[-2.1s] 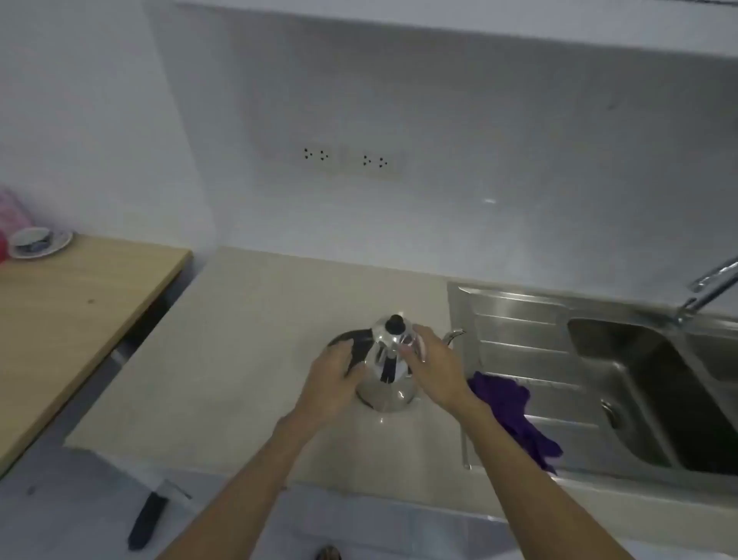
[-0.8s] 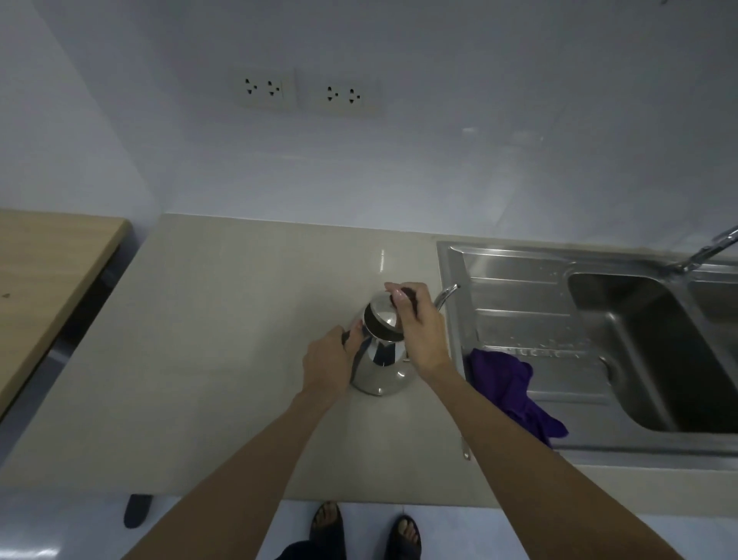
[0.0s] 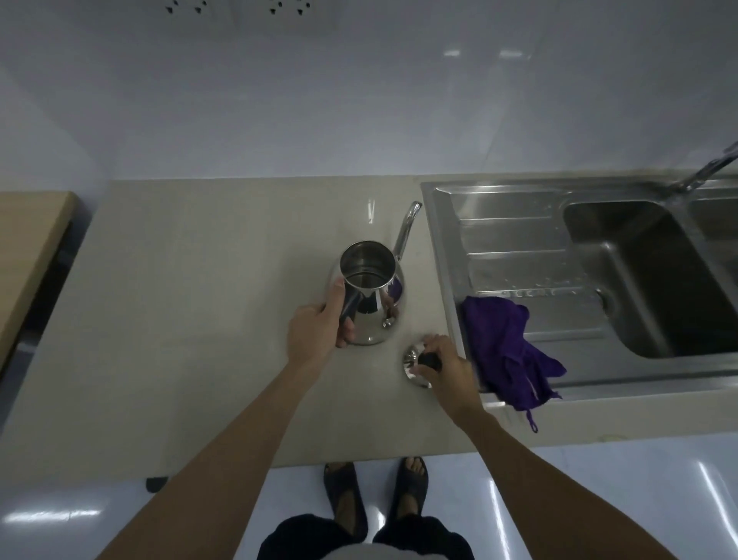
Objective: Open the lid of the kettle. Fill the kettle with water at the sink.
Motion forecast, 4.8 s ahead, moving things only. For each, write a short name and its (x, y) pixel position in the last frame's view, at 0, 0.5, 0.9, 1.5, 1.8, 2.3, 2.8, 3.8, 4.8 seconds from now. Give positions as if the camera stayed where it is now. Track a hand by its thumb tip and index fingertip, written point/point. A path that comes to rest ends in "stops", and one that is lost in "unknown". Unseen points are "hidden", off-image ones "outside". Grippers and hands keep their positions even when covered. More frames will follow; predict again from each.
steel gooseneck kettle: (368, 298) (362, 295) (508, 255) (696, 241) (710, 213) (693, 208) (694, 211) (707, 206) (704, 209)
steel kettle lid with black knob: (422, 363) (395, 363) stops
chrome faucet lever: hidden hidden (660, 191) (660, 191) (663, 189) (644, 176) (679, 168) outside outside
left hand: (342, 277)/(352, 325) (329, 266)/(344, 316) (483, 216)/(491, 266) (690, 193)/(677, 233) (694, 168)/(701, 208) (670, 167)/(683, 204) (678, 157)/(688, 183) (687, 167)/(691, 207) (685, 170)/(686, 209)
right hand: (414, 370)/(426, 352) (443, 294)/(438, 294) (554, 242)/(538, 242) outside (712, 200)/(715, 163) (691, 184)/(671, 173) (715, 199)/(689, 191) outside/(714, 175) outside/(716, 171)

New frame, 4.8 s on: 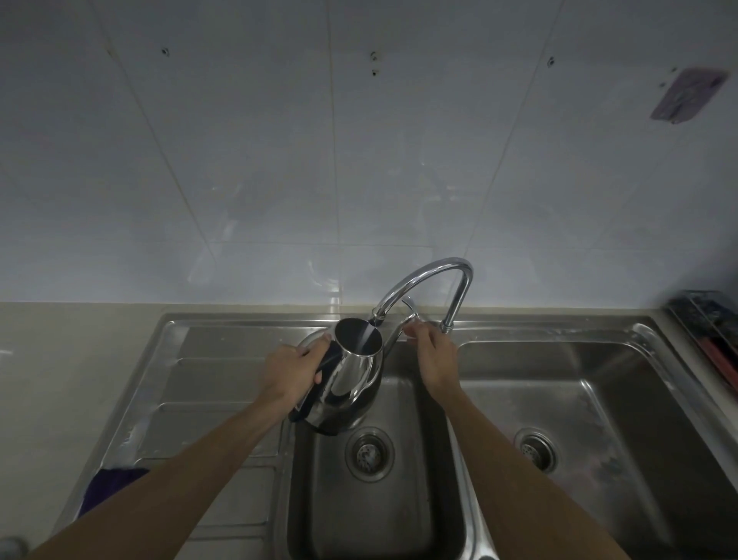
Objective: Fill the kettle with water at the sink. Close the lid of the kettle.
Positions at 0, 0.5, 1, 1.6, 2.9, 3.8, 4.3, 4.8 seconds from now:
steel gooseneck kettle: (346, 379) (344, 378) (337, 379) (342, 368) (236, 459) outside outside outside
steel kettle lid with black knob: (10, 547) (10, 547) (10, 547) (10, 547) (10, 547) (10, 547) (10, 547) (33, 555)
chrome faucet lever: (413, 307) (413, 307) (417, 314) (411, 310) (414, 350) hidden hidden hidden
left hand: (326, 332)/(319, 379) (323, 333)/(318, 381) (302, 341)/(295, 388) (316, 325)/(308, 365) (207, 400)/(201, 469) outside outside outside
right hand: (420, 321)/(401, 326) (422, 322)/(402, 327) (422, 325)/(416, 325) (414, 318)/(407, 303) (316, 382)/(283, 392) outside outside outside

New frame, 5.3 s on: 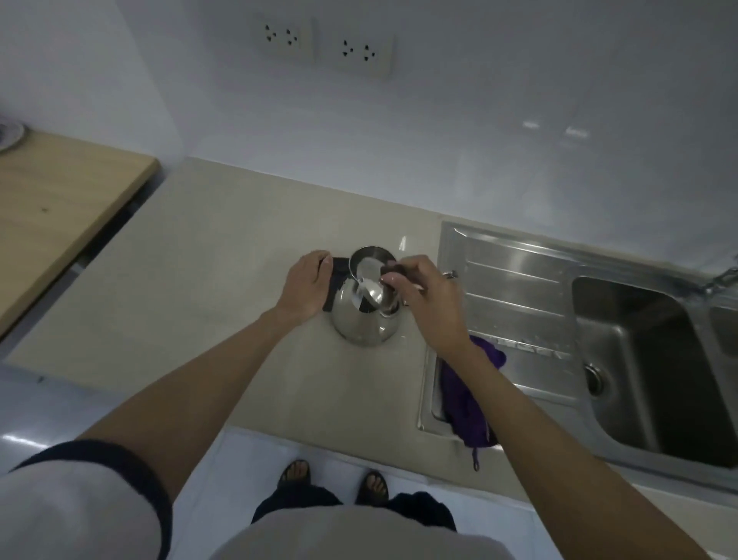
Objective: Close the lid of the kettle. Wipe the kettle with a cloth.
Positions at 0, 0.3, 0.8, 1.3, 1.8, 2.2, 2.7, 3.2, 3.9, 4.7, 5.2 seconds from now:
steel gooseneck kettle: (367, 305) (369, 306) (357, 297) (363, 300) (362, 296) (362, 296) (362, 296) (365, 300) (364, 303) (360, 296) (364, 286)
steel kettle lid with black knob: (378, 281) (380, 264) (375, 257) (377, 260) (369, 257) stops
purple cloth: (468, 395) (468, 395) (468, 395) (468, 395) (468, 395) (474, 375) (490, 305) (394, 272) (411, 291) (386, 278) (391, 285)
left hand: (323, 259)/(329, 272) (334, 250)/(335, 275) (354, 248)/(326, 276) (358, 254)/(335, 275) (341, 321)/(346, 300) (428, 370)/(437, 346) (408, 363)/(421, 339) (334, 268)/(336, 254) (329, 277)/(341, 257) (329, 270)/(339, 254) (335, 279)/(342, 262)
right hand: (388, 278)/(393, 274) (373, 258)/(391, 255) (364, 261)/(386, 247) (365, 273)/(372, 252) (412, 304)/(417, 276) (451, 366)/(473, 337) (490, 313)/(515, 277) (402, 261)/(397, 231) (398, 313)/(374, 286) (377, 219)/(377, 238) (377, 296)/(382, 265)

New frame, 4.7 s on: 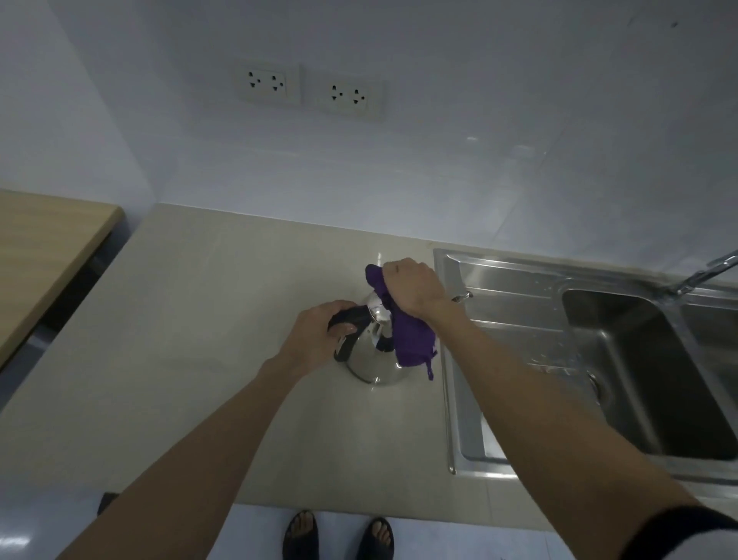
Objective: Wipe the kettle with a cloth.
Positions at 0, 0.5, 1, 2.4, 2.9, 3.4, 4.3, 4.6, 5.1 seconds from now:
steel kettle lid with black knob: (382, 304) (382, 304) (391, 304) (390, 305) (377, 311) (387, 311) (382, 313) (384, 315) (376, 320)
purple cloth: (407, 324) (411, 330) (412, 360) (404, 410) (403, 352) (380, 409) (393, 406) (420, 360) (419, 359)
left hand: (347, 324)/(353, 306) (357, 334)/(360, 314) (371, 321)/(360, 331) (401, 294)/(391, 290) (386, 302)/(381, 301) (394, 295)/(387, 291) (390, 300)/(382, 298) (397, 300)/(386, 302) (388, 327)/(385, 310)
right hand: (391, 266)/(393, 285) (402, 346)/(403, 313) (398, 376)/(402, 345) (392, 436)/(377, 398) (394, 361)/(410, 324) (379, 414)/(387, 386) (408, 396)/(417, 367) (413, 340)/(415, 320) (398, 361)/(410, 330)

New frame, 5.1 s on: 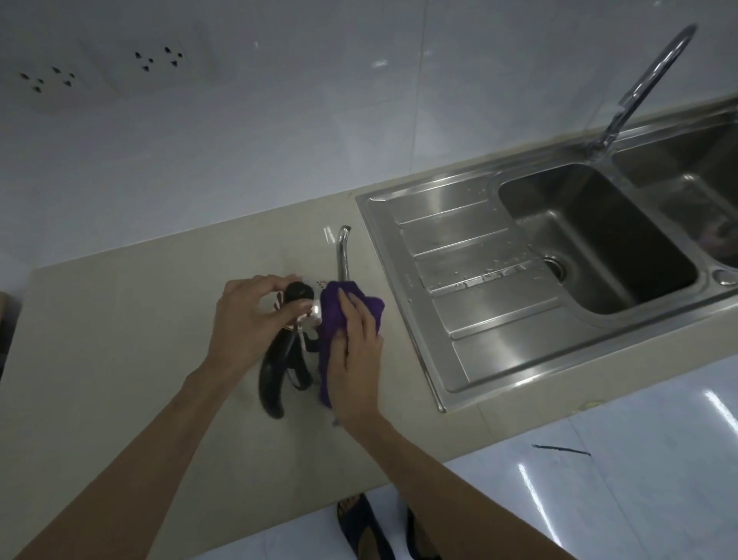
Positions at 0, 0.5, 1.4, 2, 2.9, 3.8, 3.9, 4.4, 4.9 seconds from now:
steel gooseneck kettle: (309, 328) (305, 332) (305, 333) (300, 331) (302, 342) (295, 341) (297, 340) (294, 342) (307, 352)
purple cloth: (347, 326) (344, 326) (318, 402) (345, 333) (391, 290) (345, 351) (345, 342) (343, 368) (412, 353)
left hand: (310, 303)/(302, 285) (295, 304)/(299, 277) (291, 305)/(293, 277) (288, 300)/(283, 273) (306, 312)/(290, 283) (299, 311)/(282, 282) (303, 310)/(285, 280) (300, 313)/(285, 283) (304, 332)/(293, 286)
right hand: (338, 333)/(338, 296) (330, 325)/(334, 301) (351, 356)/(358, 347) (344, 294)/(327, 276) (375, 306)/(339, 292) (352, 326)/(350, 295) (346, 321)/(342, 294) (350, 325)/(332, 317) (393, 310)/(360, 300)

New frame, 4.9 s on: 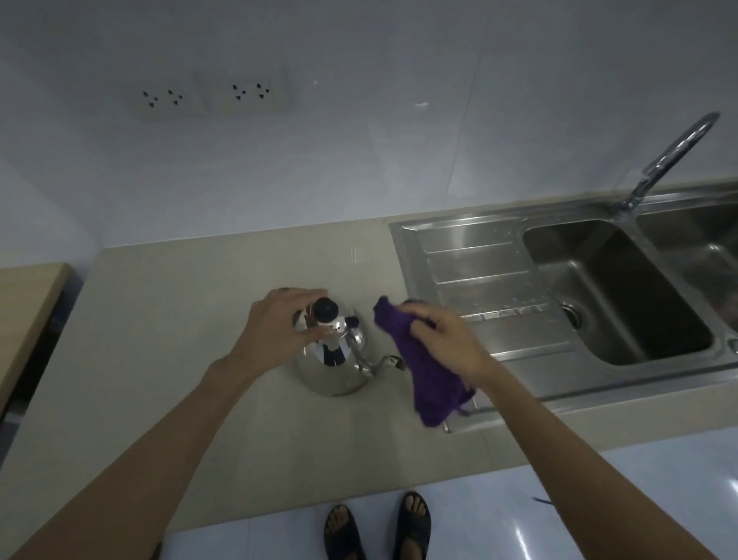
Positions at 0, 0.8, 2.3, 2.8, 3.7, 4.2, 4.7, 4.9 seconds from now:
steel gooseneck kettle: (332, 351) (337, 342) (349, 341) (350, 339) (365, 347) (359, 355) stops
steel kettle lid with black knob: (325, 315) (330, 309) (340, 310) (340, 309) (350, 317) (343, 324) stops
purple cloth: (427, 364) (383, 355) (384, 387) (381, 380) (394, 398) (393, 398) (396, 385) (397, 403)
left hand: (333, 332)/(328, 292) (336, 326)/(337, 286) (338, 321)/(338, 292) (355, 320)/(342, 298) (373, 332)/(350, 303) (354, 346)/(347, 303) (353, 349)/(356, 307) (351, 351)/(352, 307)
right hand: (413, 324)/(387, 310) (385, 372)/(371, 359) (396, 349)/(393, 338) (391, 345)/(393, 324) (405, 354)/(400, 345) (397, 343)/(393, 333) (398, 340)/(393, 332) (399, 358)/(394, 348)

